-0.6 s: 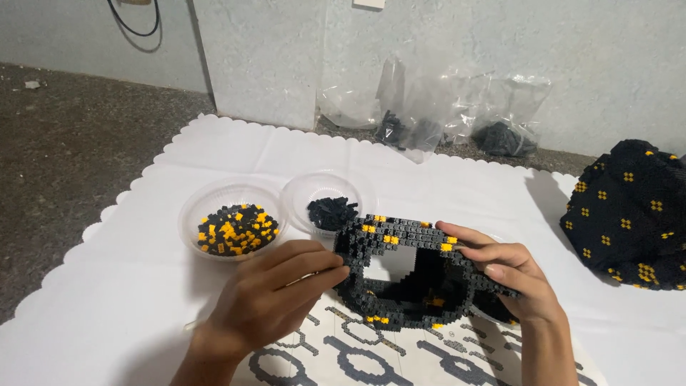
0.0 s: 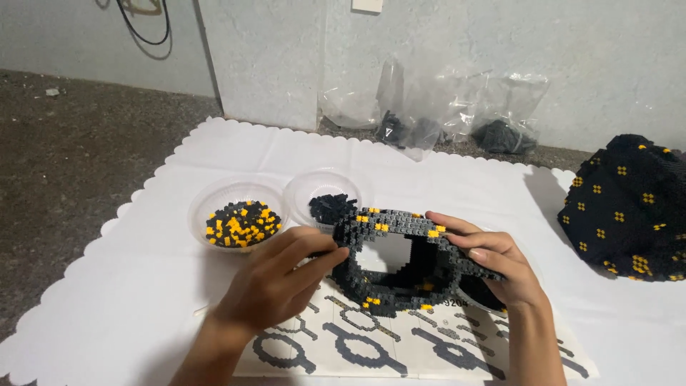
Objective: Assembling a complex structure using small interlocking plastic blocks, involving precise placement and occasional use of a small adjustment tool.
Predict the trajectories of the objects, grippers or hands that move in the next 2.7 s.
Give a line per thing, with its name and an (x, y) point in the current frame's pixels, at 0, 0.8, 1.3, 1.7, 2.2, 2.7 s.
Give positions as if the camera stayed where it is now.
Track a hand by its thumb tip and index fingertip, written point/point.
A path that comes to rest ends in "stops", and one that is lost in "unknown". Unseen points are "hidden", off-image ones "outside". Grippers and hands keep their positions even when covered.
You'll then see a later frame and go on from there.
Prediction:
small white plastic adjustment tool: (204, 309) (238, 283) (324, 272) (322, 263) (286, 248) (286, 267)
left hand: (324, 261)/(344, 251) (229, 296)/(239, 290) (288, 307)/(306, 265) (288, 295)/(309, 256) (255, 292)/(268, 257) (281, 285)/(275, 243)

